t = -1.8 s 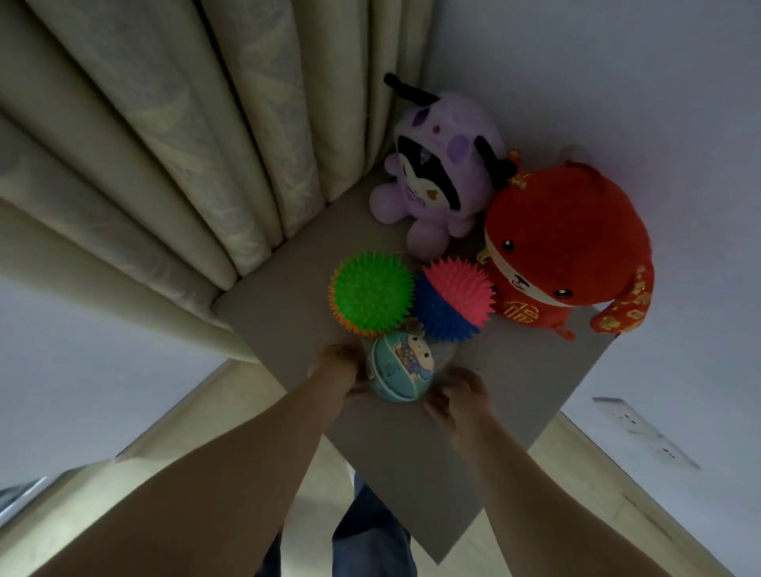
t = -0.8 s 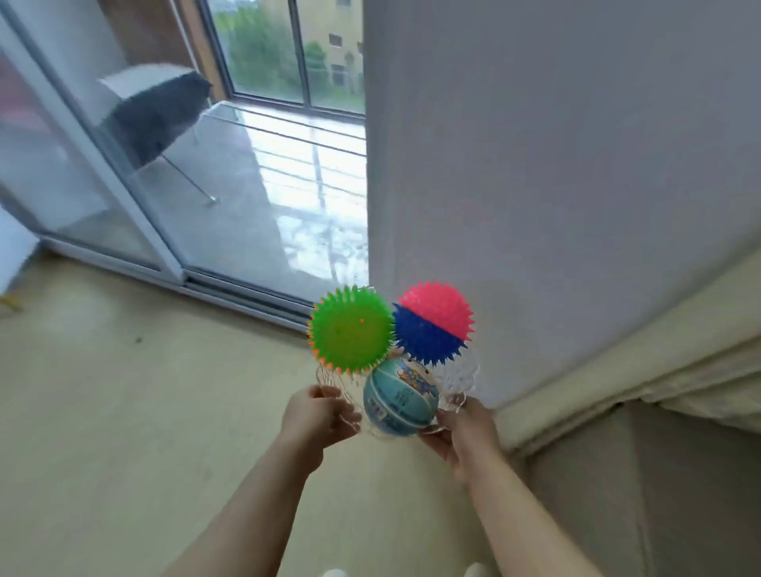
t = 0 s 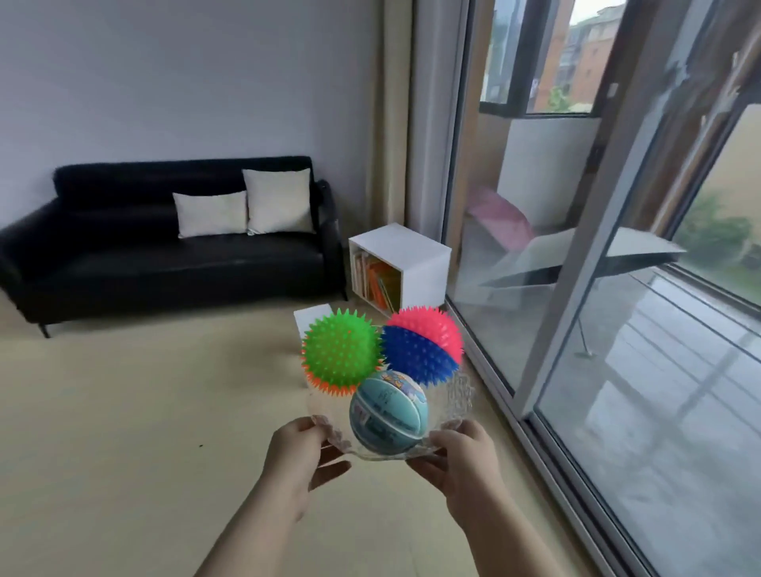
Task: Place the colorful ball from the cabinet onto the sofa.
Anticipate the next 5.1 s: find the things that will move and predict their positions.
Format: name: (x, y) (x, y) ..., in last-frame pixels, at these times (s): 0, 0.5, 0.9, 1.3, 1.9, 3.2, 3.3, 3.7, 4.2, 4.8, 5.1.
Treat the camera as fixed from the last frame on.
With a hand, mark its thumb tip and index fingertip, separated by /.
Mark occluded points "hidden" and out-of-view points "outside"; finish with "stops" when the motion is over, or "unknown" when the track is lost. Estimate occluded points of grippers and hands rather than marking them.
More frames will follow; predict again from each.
clear bowl of three colorful balls: (386, 381) (246, 274) (198, 220) (179, 194) (115, 180) (63, 202) (68, 209) (78, 231) (74, 235) stops
left hand: (330, 431)/(339, 426) (211, 307)/(215, 298) (169, 242)/(173, 236) (156, 209)/(160, 204) (99, 193)/(100, 190) (45, 211)/(46, 212) (49, 218)/(50, 220) (61, 240)/(62, 243) (59, 242)/(62, 242) (60, 227)/(63, 228) (74, 208)/(72, 207)
right hand: (429, 450)/(437, 434) (276, 301)/(274, 290) (217, 240)/(218, 233) (197, 209)/(197, 204) (130, 192)/(131, 187) (66, 209)/(69, 205) (69, 216)/(72, 212) (79, 238)/(83, 235) (76, 243)/(78, 243) (69, 229)/(70, 230) (78, 211)/(79, 212)

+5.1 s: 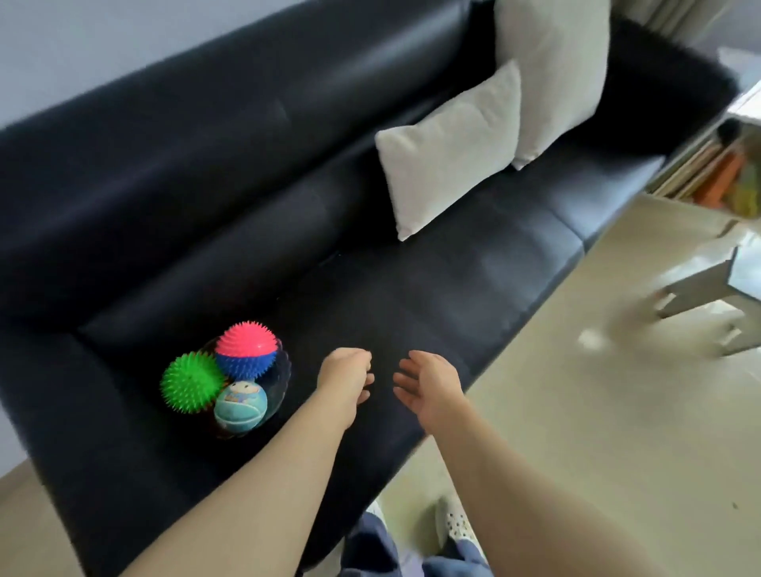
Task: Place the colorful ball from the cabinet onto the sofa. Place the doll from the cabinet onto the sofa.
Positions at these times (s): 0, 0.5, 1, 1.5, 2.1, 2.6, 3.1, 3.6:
left hand: (363, 352)/(368, 355) outside outside unknown
right hand: (407, 357)/(403, 356) outside outside unknown

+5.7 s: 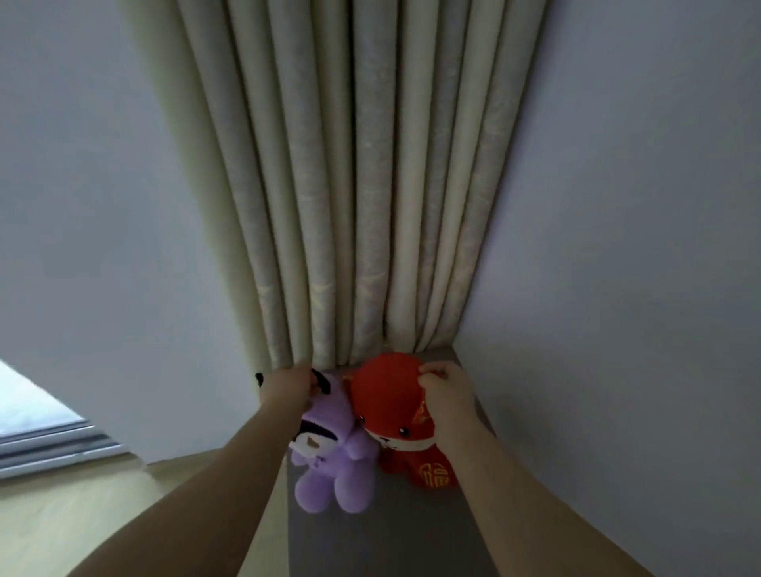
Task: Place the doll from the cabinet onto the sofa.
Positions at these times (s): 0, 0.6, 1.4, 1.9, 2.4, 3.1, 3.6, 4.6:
purple plush doll: (329, 438) outside hidden hidden hidden hidden hidden hidden
red plush doll: (402, 416) outside hidden hidden hidden hidden hidden hidden
left hand: (309, 373)/(327, 382) outside unknown
right hand: (426, 377)/(418, 367) outside unknown

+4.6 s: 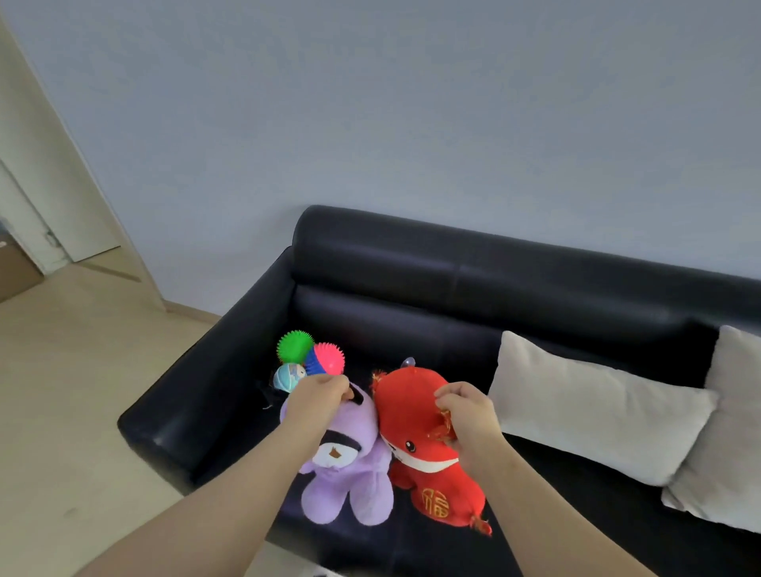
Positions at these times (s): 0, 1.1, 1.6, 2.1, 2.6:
purple plush doll: (341, 452) (369, 338) (389, 343) (388, 354) (395, 344)
red plush doll: (424, 443) (426, 344) (452, 345) (445, 350) (445, 347)
left hand: (349, 384)/(350, 390) (377, 331)/(372, 333) (391, 340)/(394, 319) (382, 347)/(390, 333) (390, 346)/(399, 323)
right hand: (445, 404)/(432, 395) (448, 342)/(440, 340) (460, 348)/(473, 330) (439, 356)/(456, 330) (450, 352)/(464, 331)

